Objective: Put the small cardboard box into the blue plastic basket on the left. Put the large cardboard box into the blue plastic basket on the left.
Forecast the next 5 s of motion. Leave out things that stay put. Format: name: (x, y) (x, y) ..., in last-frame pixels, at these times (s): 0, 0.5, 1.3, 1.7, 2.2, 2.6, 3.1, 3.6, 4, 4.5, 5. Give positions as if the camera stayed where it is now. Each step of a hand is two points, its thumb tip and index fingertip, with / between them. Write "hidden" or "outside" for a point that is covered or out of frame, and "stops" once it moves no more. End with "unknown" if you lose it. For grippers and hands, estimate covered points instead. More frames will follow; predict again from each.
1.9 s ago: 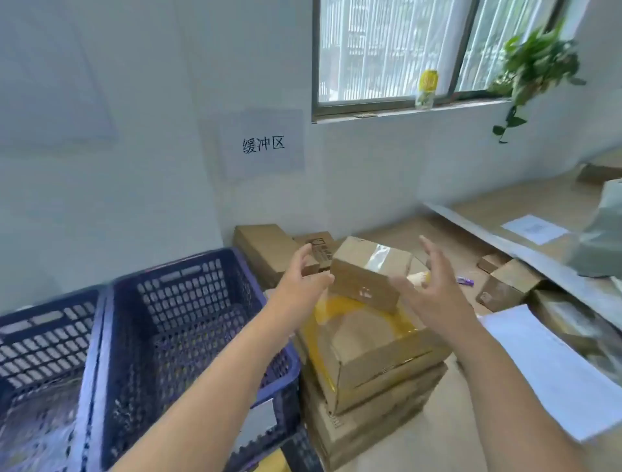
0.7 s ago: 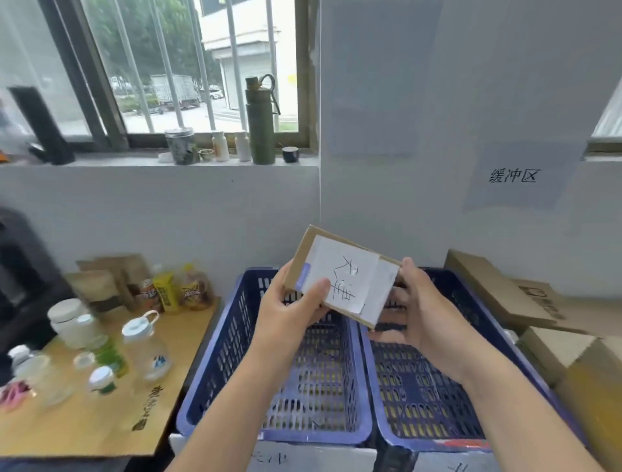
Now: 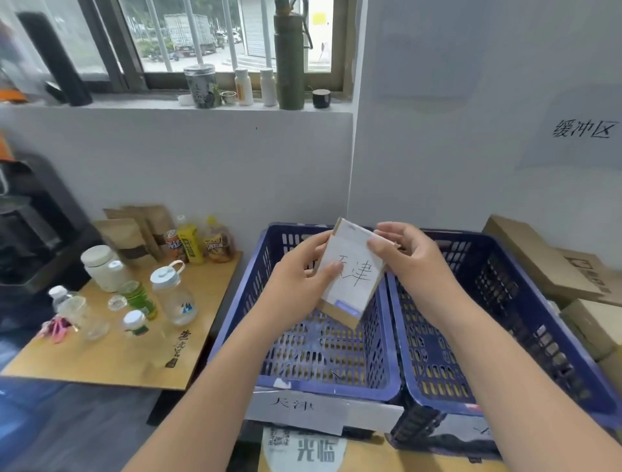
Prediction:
small cardboard box with white label: (350, 272) (329, 284) (277, 356) (284, 360) (271, 354) (266, 364) (274, 360) stops
large cardboard box with yellow tape: (613, 370) (613, 370) (613, 370) (613, 370) (613, 370) (613, 370) (613, 370) (613, 370) (613, 370) outside outside
left hand: (338, 258)/(339, 228) (302, 279)/(299, 252) (212, 359)/(215, 340) (212, 357)/(215, 338) (213, 358)/(214, 337) (214, 359)/(214, 338) (235, 340)/(217, 308) (558, 285)/(528, 232) outside outside outside
right hand: (369, 238)/(374, 226) (341, 278)/(349, 260) (281, 353)/(286, 340) (282, 357)/(286, 344) (295, 352)/(288, 340) (270, 361)/(272, 347) (276, 333)/(279, 301) (570, 281)/(588, 242) outside outside outside

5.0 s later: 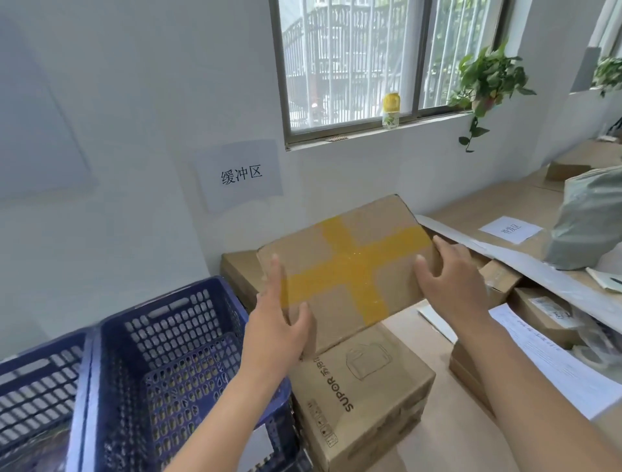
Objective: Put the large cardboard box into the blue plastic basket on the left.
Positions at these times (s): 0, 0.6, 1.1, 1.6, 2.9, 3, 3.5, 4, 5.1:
large cardboard box with yellow tape: (345, 272) (178, 279) (64, 339) (38, 337) outside outside outside outside outside
left hand: (305, 301)/(273, 250) (5, 342)/(24, 317) outside outside outside outside outside outside (171, 345)/(149, 306)
right hand: (419, 257)/(434, 237) (287, 239)/(262, 243) (176, 271)/(154, 289) (141, 273)/(122, 278) (30, 356)/(72, 308) (9, 372)/(36, 332) outside outside (207, 324)/(222, 307)

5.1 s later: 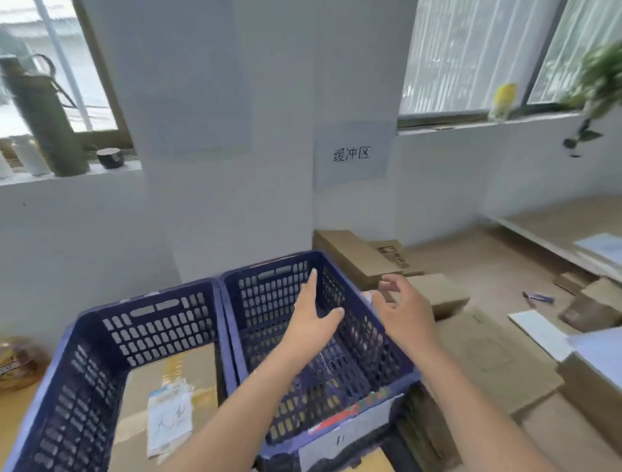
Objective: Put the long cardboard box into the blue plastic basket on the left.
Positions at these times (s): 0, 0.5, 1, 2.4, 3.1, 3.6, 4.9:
long narrow cardboard box: (432, 295) (432, 295) (419, 299) (129, 454) outside outside (85, 390)
left hand: (341, 304)/(314, 265) (431, 293)/(400, 271) (417, 287)/(385, 274) outside outside outside outside
right hand: (372, 291)/(379, 277) (482, 287)/(483, 279) (466, 288)/(463, 283) (261, 392)/(262, 404) (281, 462)/(251, 392) (234, 453)/(233, 370) (82, 412)/(134, 364)

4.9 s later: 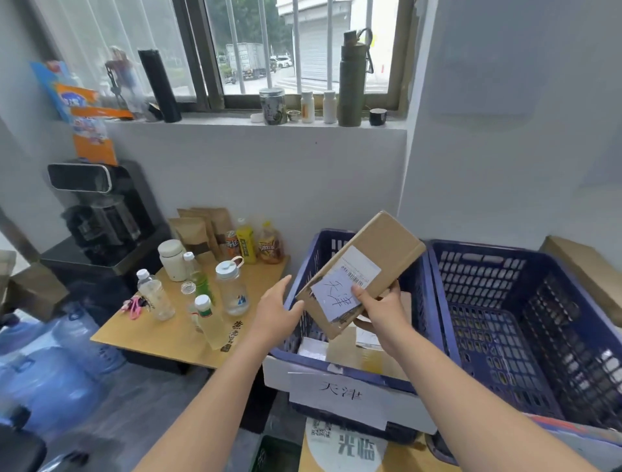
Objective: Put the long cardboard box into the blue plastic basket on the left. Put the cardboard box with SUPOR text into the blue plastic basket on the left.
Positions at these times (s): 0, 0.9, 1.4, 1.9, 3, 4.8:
long narrow cardboard box: (360, 273) (339, 287) (318, 309) (319, 311) (314, 318) (314, 318)
left hand: (303, 298)/(288, 272) (301, 302)/(295, 280) (298, 303)/(297, 288) (303, 312)/(301, 287) outside outside
right hand: (351, 287)/(378, 275) (335, 295)/(337, 297) (319, 311)/(324, 314) (321, 312)/(333, 322) outside outside

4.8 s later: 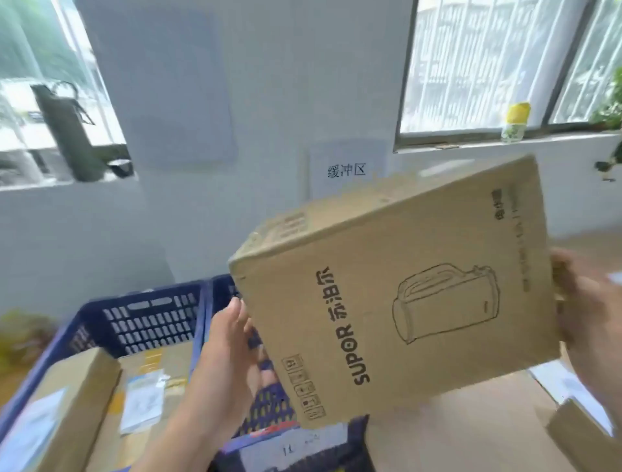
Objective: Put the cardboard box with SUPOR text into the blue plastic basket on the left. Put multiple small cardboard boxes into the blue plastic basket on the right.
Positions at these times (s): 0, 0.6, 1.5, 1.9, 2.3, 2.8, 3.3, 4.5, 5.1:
SUPOR cardboard box: (398, 292) (207, 289) (149, 287) (222, 266) (207, 258) (161, 295) (173, 336) (93, 362) (93, 362)
left hand: (258, 297)/(286, 299) outside outside outside outside outside (21, 364)/(21, 345) (318, 325)/(317, 285) (361, 289)/(350, 270)
right hand: (571, 262)/(537, 262) (289, 295)/(254, 305) (194, 376)/(154, 361) (268, 345)/(217, 336) (244, 333)/(206, 325) (146, 389)/(138, 370) (165, 365)/(160, 375) (377, 297)/(370, 302) (394, 279)/(397, 280)

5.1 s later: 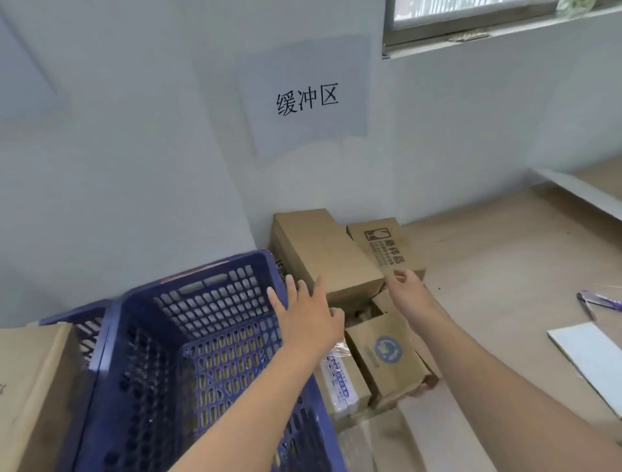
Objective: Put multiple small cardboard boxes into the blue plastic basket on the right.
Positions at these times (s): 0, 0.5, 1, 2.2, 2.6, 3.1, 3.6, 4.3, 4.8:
cardboard box with teal logo: (326, 255) (332, 254) (345, 240) (240, 343) (217, 348) (239, 391) (204, 192) (207, 361) (214, 415)
left hand: (334, 303)/(318, 270) (342, 287)/(329, 260) (343, 276)/(335, 240) (108, 332)/(43, 264) (120, 338)/outside (171, 393)/(173, 192) (130, 230)/(152, 240) (118, 389)/(145, 366) (170, 432)/(156, 398)
right hand: (387, 274)/(393, 271) (375, 269)/(372, 273) (397, 263)/(394, 263) (249, 272)/(245, 196) (211, 302)/(232, 183) (178, 422)/(95, 290) (251, 198)/(277, 166) (242, 368)/(242, 340) (230, 415)/(238, 399)

